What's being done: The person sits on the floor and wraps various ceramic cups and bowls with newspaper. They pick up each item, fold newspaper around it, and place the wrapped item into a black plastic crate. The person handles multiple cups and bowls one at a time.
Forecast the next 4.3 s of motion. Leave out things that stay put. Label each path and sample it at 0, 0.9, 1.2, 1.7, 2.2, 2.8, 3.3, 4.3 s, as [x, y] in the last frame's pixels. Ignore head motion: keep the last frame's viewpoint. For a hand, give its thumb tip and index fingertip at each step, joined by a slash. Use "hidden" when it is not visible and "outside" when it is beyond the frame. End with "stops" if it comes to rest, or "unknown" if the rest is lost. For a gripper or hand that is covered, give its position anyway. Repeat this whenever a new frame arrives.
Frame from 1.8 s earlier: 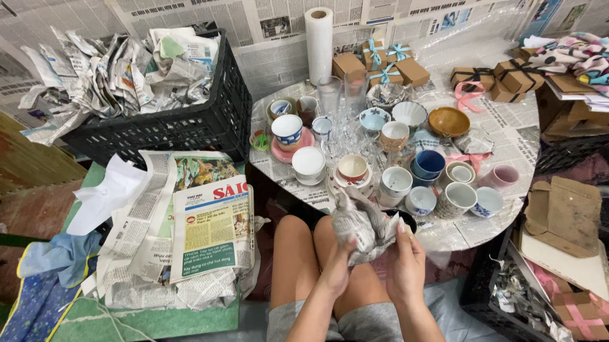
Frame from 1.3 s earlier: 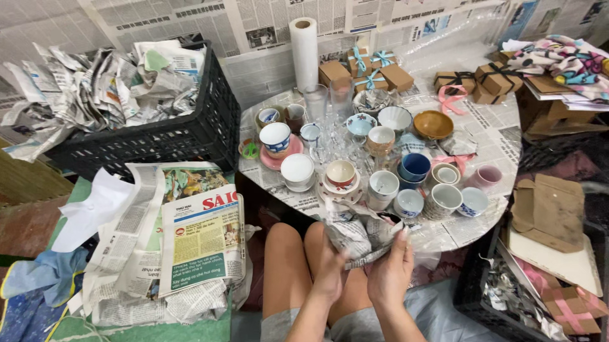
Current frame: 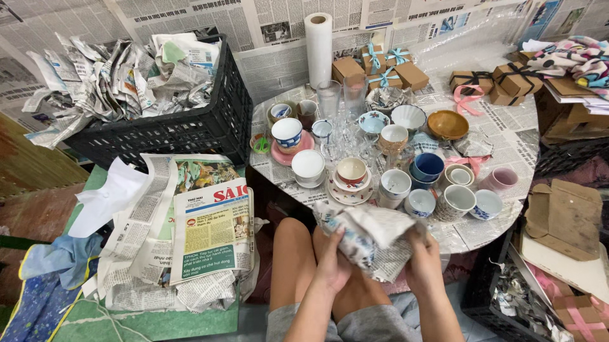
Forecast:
crumpled newspaper sheet with blue headline: [371, 237] [369, 230] [371, 219] [390, 200] [410, 171] [375, 156] [369, 170] [333, 242]
small white ceramic cup: hidden hidden hidden [364, 215] [413, 194] [460, 145] [447, 149] [442, 153]
left hand: [340, 229]/[351, 219] [341, 230]/[345, 218] [349, 229]/[345, 216] [340, 221]/[352, 213] [355, 182]/[369, 174] [326, 163]/[338, 155] [315, 179]/[328, 171] [286, 242]/[280, 219]
right hand: [407, 231]/[402, 220] [421, 232]/[464, 225] [374, 255]/[375, 234] [360, 237]/[375, 203] [405, 210]/[412, 180] [451, 152]/[465, 134] [450, 153]/[468, 128] [353, 288]/[354, 287]

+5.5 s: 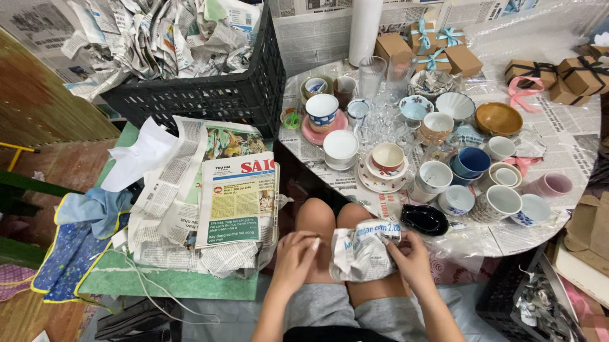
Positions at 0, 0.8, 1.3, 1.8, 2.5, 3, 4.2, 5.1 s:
crumpled newspaper sheet with blue headline: [364, 251] [371, 229] [371, 237] [380, 214] [357, 232] [363, 238] [353, 221] [228, 51]
left hand: [321, 247]/[319, 242] [337, 231]/[325, 215] [342, 233]/[337, 216] [328, 214]/[328, 204] [349, 235]/[348, 220] [340, 230]/[354, 227] [326, 209]/[327, 206] [242, 61]/[239, 60]
right hand: [388, 243]/[393, 239] [407, 231]/[417, 226] [401, 240]/[399, 227] [412, 235]/[414, 221] [378, 271]/[366, 256] [375, 251]/[373, 240] [374, 215]/[366, 211] [255, 51]/[244, 26]

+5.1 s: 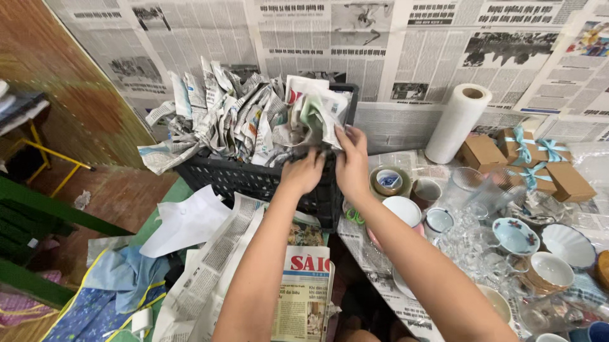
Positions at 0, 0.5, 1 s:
left hand: [323, 155]/[317, 149] [304, 160]/[294, 140] [295, 175]/[298, 166]
right hand: [345, 154]/[339, 128] [311, 164]/[321, 154] [306, 184]/[314, 174]

